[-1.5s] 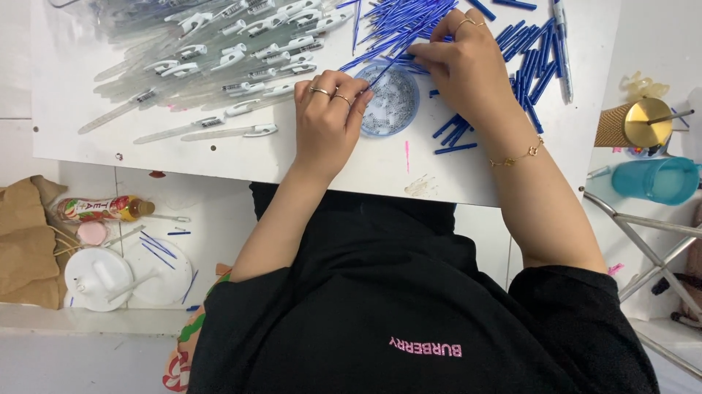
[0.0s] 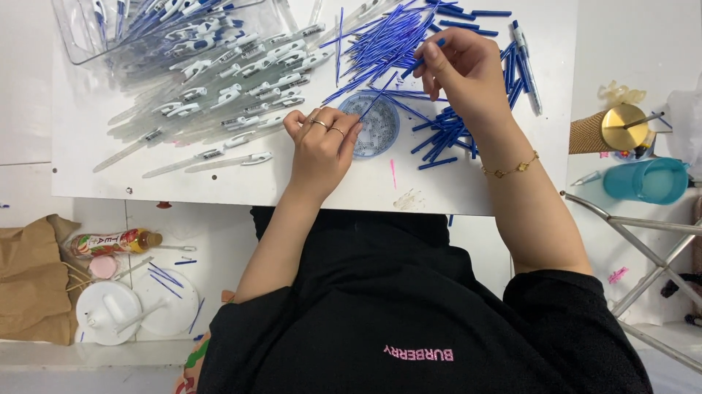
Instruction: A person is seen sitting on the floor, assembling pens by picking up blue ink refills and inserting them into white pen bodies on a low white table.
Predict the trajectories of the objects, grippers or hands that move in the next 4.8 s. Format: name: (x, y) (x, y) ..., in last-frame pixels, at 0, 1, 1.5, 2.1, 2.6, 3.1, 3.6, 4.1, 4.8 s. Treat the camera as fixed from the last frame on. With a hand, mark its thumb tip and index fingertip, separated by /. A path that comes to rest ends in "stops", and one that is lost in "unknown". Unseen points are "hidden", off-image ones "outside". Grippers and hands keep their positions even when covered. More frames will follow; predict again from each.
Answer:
thin blue ink refill: (378, 95) (380, 97) (379, 99) (380, 100) (395, 83) (398, 82) (394, 87) (396, 89) (402, 82)
dark blue pen tube: (424, 58) (423, 57) (421, 60) (411, 70) (443, 44) stops
left hand: (358, 123)/(360, 118) (359, 123)/(360, 120) (359, 124)/(361, 123) (360, 124)/(358, 114) (229, 154)/(222, 144) (334, 137)/(335, 131) (354, 122)/(353, 115) (356, 131)/(353, 115) (367, 132)/(362, 127)
right hand: (424, 49)/(418, 54) (422, 47)/(419, 49) (420, 52)/(418, 54) (406, 65)/(405, 65) (451, 30)/(437, 41) (452, 31)/(439, 42) (448, 33)/(434, 44) (448, 35)/(435, 44) (463, 31)/(454, 43)

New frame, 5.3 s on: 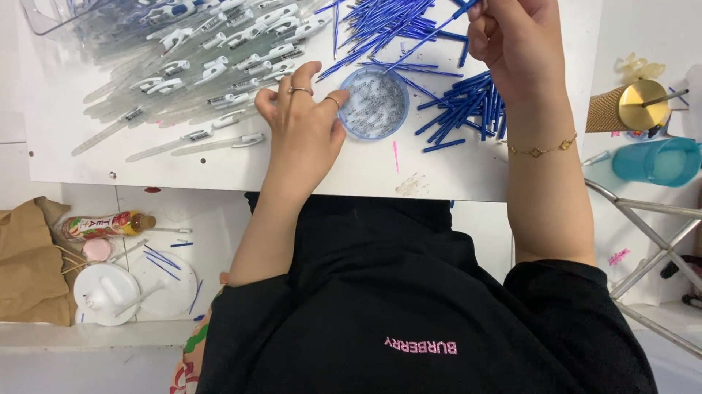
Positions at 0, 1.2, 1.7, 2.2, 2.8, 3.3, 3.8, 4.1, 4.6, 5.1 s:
round blue dish of springs: (374, 104) (377, 109) (376, 116) (373, 126) (371, 131) stops
thin blue ink refill: (411, 53) (408, 62) (408, 62) (410, 64) (415, 63) (417, 64) (411, 65) (394, 66) (389, 71) (386, 76)
dark blue pen tube: (463, 10) (454, 17) (455, 17) (455, 18) (459, 19) (460, 19) (456, 20) (446, 23) (442, 27) (437, 32)
left hand: (336, 119)/(347, 91) (339, 136)/(355, 116) (344, 146)/(355, 132) (369, 163)/(357, 141) (354, 161)/(347, 158) (352, 162)/(345, 157) (349, 108)/(336, 103) (349, 105)/(344, 88) (354, 106)/(351, 91) (358, 106)/(357, 99)
right hand: outside/(480, 4) outside/(466, 11) outside/(463, 10) outside/(464, 10) outside/(476, 18) (482, 0)/(478, 18) outside/(471, 15) (468, 3)/(456, 9) (459, 8)/(447, 12) (437, 30)/(430, 24)

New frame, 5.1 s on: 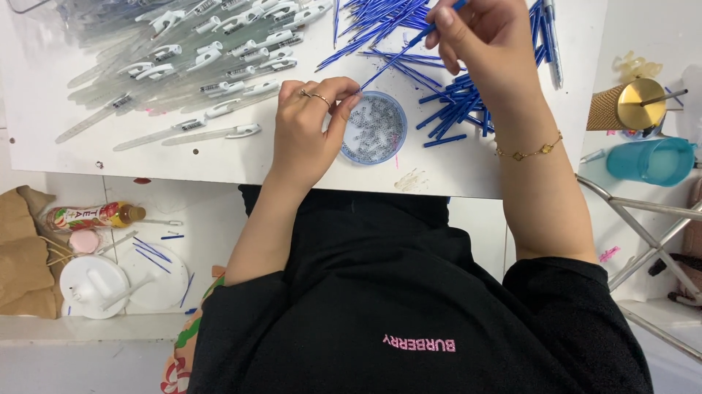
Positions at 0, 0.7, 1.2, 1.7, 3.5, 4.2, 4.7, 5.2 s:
thin blue ink refill: (386, 67) (398, 38) (397, 43) (386, 56) hidden hidden hidden hidden
dark blue pen tube: (439, 22) (449, 5) (457, 3) (448, 8) hidden hidden hidden hidden
clear pen body with white clip: (212, 136) (221, 127) (229, 120) (303, 109) hidden hidden hidden hidden
thin blue ink refill: hidden hidden hidden hidden hidden hidden (400, 70) (375, 78)
left hand: (357, 98)/(357, 90) (295, 113)/(269, 78) (259, 116)/(249, 106) (331, 108)/(318, 95) unknown
right hand: (439, 19)/(432, 13) outside/(460, 11) outside outside/(442, 5) (412, 31)/(415, 13) (434, 31)/(435, 28) (440, 39)/(437, 41) (425, 31)/(421, 42)

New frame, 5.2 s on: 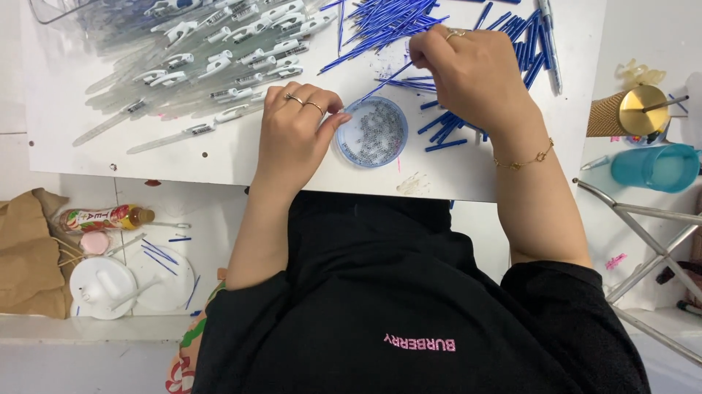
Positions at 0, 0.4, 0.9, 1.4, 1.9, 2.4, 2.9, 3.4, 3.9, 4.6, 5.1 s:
thin blue ink refill: (377, 88) (374, 85) (373, 90) (361, 68) (358, 65) (372, 71) (377, 74) (374, 72) (376, 77) (393, 31) (379, 61)
dark blue pen tube: hidden hidden hidden hidden (443, 38) (410, 39) (427, 33) (426, 34) (415, 59) (450, 25) (438, 41)
clear pen body with white clip: hidden hidden hidden hidden hidden hidden hidden hidden hidden (258, 104) (259, 131)
left hand: (348, 115)/(340, 110) (349, 113)/(340, 109) (349, 107)/(345, 106) (339, 94)/(340, 87) (336, 90)/(335, 84) (343, 92)/(344, 88) (346, 94)/(346, 88) (341, 91)/(342, 88) (347, 90)/(344, 88) (203, 107)/(200, 93) (224, 87)/(222, 77)
right hand: (426, 44)/(422, 54) (418, 49)/(415, 57) (403, 63)/(403, 73) (424, 44)/(421, 32) (462, 43)/(466, 33) (421, 49)/(412, 29) (412, 56)/(411, 40) (407, 61)/(409, 44) (395, 74)/(397, 61) (441, 35)/(437, 23) (422, 55)/(421, 43)

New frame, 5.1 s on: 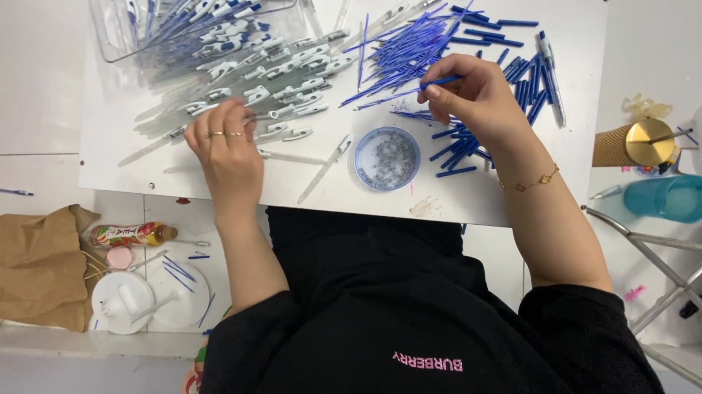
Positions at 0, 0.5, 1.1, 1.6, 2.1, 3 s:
thin blue ink refill: (389, 98) (387, 117) (384, 111) (380, 126) hidden hidden
dark blue pen tube: (441, 82) (442, 88) (440, 85) (424, 112) (405, 125) hidden
clear pen body with white clip: (228, 123) (306, 136) (308, 138) (337, 135) (354, 140) hidden
left hand: (255, 120)/(254, 112) (320, 129)/(324, 123) (320, 131)/(325, 125) (354, 135)/(358, 126) (369, 134)/(375, 131) unknown
right hand: (427, 94)/(426, 83) (427, 102)/(429, 92) (423, 99)/(427, 89) (409, 122)/(416, 116) (389, 148)/(400, 119) (467, 56)/(553, 9)

